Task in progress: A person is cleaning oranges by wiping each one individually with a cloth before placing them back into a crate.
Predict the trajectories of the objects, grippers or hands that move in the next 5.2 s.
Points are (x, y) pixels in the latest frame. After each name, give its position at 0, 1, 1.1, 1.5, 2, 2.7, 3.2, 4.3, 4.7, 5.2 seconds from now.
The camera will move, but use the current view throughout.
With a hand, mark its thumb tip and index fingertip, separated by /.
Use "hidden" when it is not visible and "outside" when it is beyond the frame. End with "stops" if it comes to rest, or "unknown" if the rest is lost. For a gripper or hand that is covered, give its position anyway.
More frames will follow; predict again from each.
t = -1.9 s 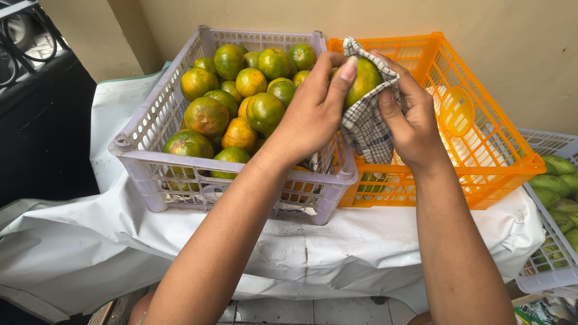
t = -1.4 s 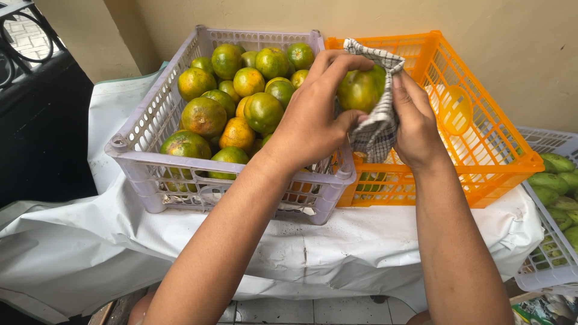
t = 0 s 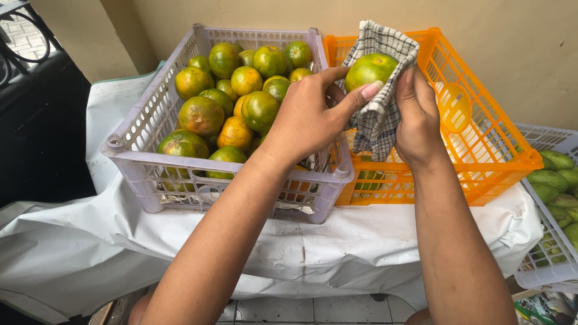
green-yellow orange: (371, 74) (370, 74) (365, 74) (368, 80) (359, 76) (353, 84) (352, 81) (352, 77) (357, 77) (358, 82)
checkered cloth: (381, 101) (377, 105) (375, 104) (380, 110) (374, 106) (370, 117) (373, 115) (368, 116) stops
left hand: (378, 87)/(357, 91) (351, 78)/(358, 67) (362, 73)/(355, 75) (356, 107)/(373, 55) (362, 86)/(359, 51) (348, 66)/(348, 66) (366, 83)/(345, 53) (339, 56)/(343, 60) (355, 76)/(357, 50) (361, 86)/(369, 58)
right hand: (407, 70)/(382, 53) (400, 71)/(379, 52) (398, 72)/(375, 57) (399, 72)/(373, 63) (394, 75)/(381, 94) (381, 85)/(370, 57) (383, 87)/(369, 89) (369, 97)/(364, 67) (380, 92)/(368, 90) (364, 98)/(361, 63)

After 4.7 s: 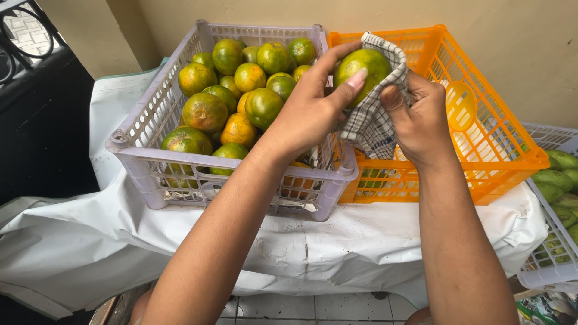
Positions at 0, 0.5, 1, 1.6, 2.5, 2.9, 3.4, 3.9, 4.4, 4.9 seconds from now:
green-yellow orange: (363, 75) (364, 80) (361, 84) (362, 84) (348, 79) (367, 78) (362, 73) (359, 79) (372, 82) (369, 80)
checkered cloth: (374, 113) (371, 114) (373, 118) (385, 106) (373, 105) (376, 117) (376, 109) (378, 106) (378, 114) (376, 112)
left hand: (362, 74)/(363, 48) (367, 84)/(376, 56) (372, 92)/(377, 65) (369, 85)/(353, 57) (364, 82)/(361, 47) (372, 96)/(368, 53) (360, 89)/(360, 44) (342, 65)/(345, 59) (373, 91)/(378, 59) (358, 68)/(364, 66)
right hand: (387, 90)/(373, 89) (370, 96)/(367, 61) (391, 75)/(362, 67) (391, 76)/(381, 73) (367, 95)/(369, 69) (388, 80)/(367, 65) (376, 84)/(371, 59) (383, 80)/(376, 67) (399, 80)/(371, 55) (383, 84)/(367, 67)

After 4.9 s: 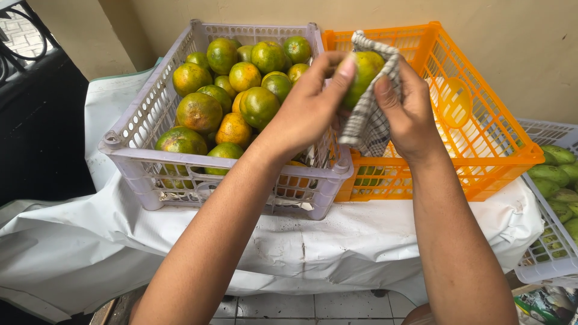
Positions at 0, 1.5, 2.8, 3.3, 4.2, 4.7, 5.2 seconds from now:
green-yellow orange: (362, 78) (352, 81) (368, 66) (363, 74) (318, 41) (307, 36) (352, 73)
checkered cloth: (370, 110) (375, 107) (373, 107) (364, 114) (350, 96) (327, 139) (347, 140)
left hand: (351, 65)/(358, 64) (346, 66)/(358, 52) (356, 75)/(353, 31) (365, 83)/(365, 40) (304, 34)/(308, 26) (295, 33)/(294, 17) (337, 64)/(346, 61)
right hand: (376, 82)/(361, 65) (383, 78)/(375, 85) (389, 73)/(384, 41) (369, 96)/(376, 42) (356, 97)/(373, 74) (332, 127)/(320, 130) (362, 91)/(364, 51)

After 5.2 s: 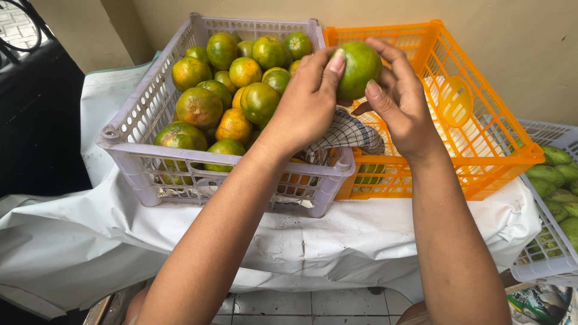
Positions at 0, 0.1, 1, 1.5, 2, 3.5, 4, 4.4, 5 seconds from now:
green-yellow orange: (356, 70) (358, 78) (358, 128) hidden hidden hidden hidden hidden (351, 137)
checkered cloth: (348, 134) (348, 134) (348, 134) (348, 134) (348, 134) (319, 142) (340, 102) (357, 96) (370, 85)
green-yellow orange: (259, 103) (259, 103) (259, 103) (259, 103) (259, 103) (293, 78) (289, 75) (301, 75) (332, 77)
left hand: (341, 59)/(349, 57) (346, 63)/(353, 64) (354, 117)/(350, 120) (339, 116)/(334, 111) (334, 104)/(330, 101) (310, 53)/(284, 69) (307, 37)/(283, 71) (315, 28)/(285, 73) (342, 49)/(326, 73)
right hand: (366, 87)/(367, 47) (364, 89)/(364, 57) (375, 146)/(360, 117) (369, 144)/(350, 124) (369, 99)/(364, 99) (317, 163)/(313, 144) (341, 74)/(344, 91) (364, 62)/(371, 74) (396, 52)/(388, 55)

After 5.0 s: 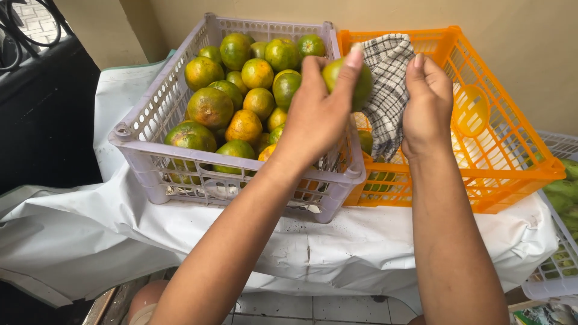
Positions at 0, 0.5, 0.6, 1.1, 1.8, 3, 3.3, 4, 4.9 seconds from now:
checkered cloth: (385, 90) (380, 100) (380, 103) (367, 108) (365, 107) (373, 91) (365, 109) (372, 92) (373, 102)
green-yellow orange: (349, 83) (343, 85) (346, 85) (345, 69) (353, 77) (358, 70) (363, 71) (358, 65) (368, 69)
left hand: (360, 53)/(341, 77) (352, 52)/(337, 72) (358, 55)/(337, 77) (350, 60)/(336, 62) (361, 66)/(351, 60) (361, 71)/(359, 56) (361, 81)/(365, 47) (369, 75)/(365, 44) (370, 76)/(376, 43)
right hand: (413, 57)/(404, 60) (386, 87)/(380, 80) (396, 101)/(377, 73) (373, 85)/(369, 50) (382, 76)/(372, 43) (362, 88)/(379, 40) (388, 75)/(374, 49) (372, 85)/(376, 43) (397, 74)/(390, 34)

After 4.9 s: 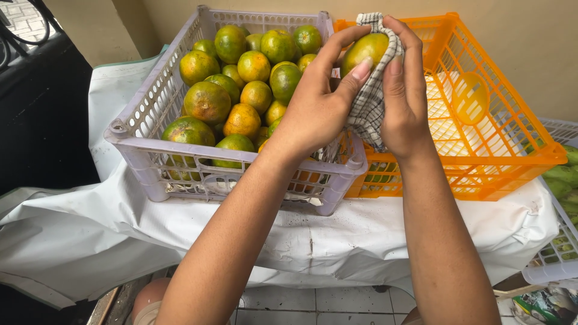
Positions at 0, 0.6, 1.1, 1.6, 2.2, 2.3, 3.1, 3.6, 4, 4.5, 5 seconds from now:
checkered cloth: (370, 92) (369, 100) (369, 101) (365, 103) (364, 97) (365, 95) (368, 100) (361, 103) (361, 99) (370, 98) (360, 101)
green-yellow orange: (366, 58) (364, 60) (361, 64) (353, 72) (352, 64) (354, 63) (354, 72) (349, 65) (352, 66) (357, 69) (351, 65)
left hand: (367, 65)/(373, 31) (376, 64)/(368, 29) (341, 44)/(356, 50) (368, 61)/(366, 53) (347, 42)/(340, 63) (351, 43)/(344, 58) (349, 45)/(357, 57) (355, 52)/(346, 59) (336, 45)/(339, 51) (336, 46)/(358, 48) (349, 56)/(356, 49)
right hand: (395, 61)/(387, 21) (392, 65)/(385, 25) (386, 67)/(382, 24) (385, 65)/(362, 38) (345, 92)/(366, 30) (348, 92)/(371, 27) (377, 67)/(359, 39) (373, 72)/(362, 37) (361, 84)/(362, 31) (385, 66)/(367, 33) (372, 74)/(364, 32)

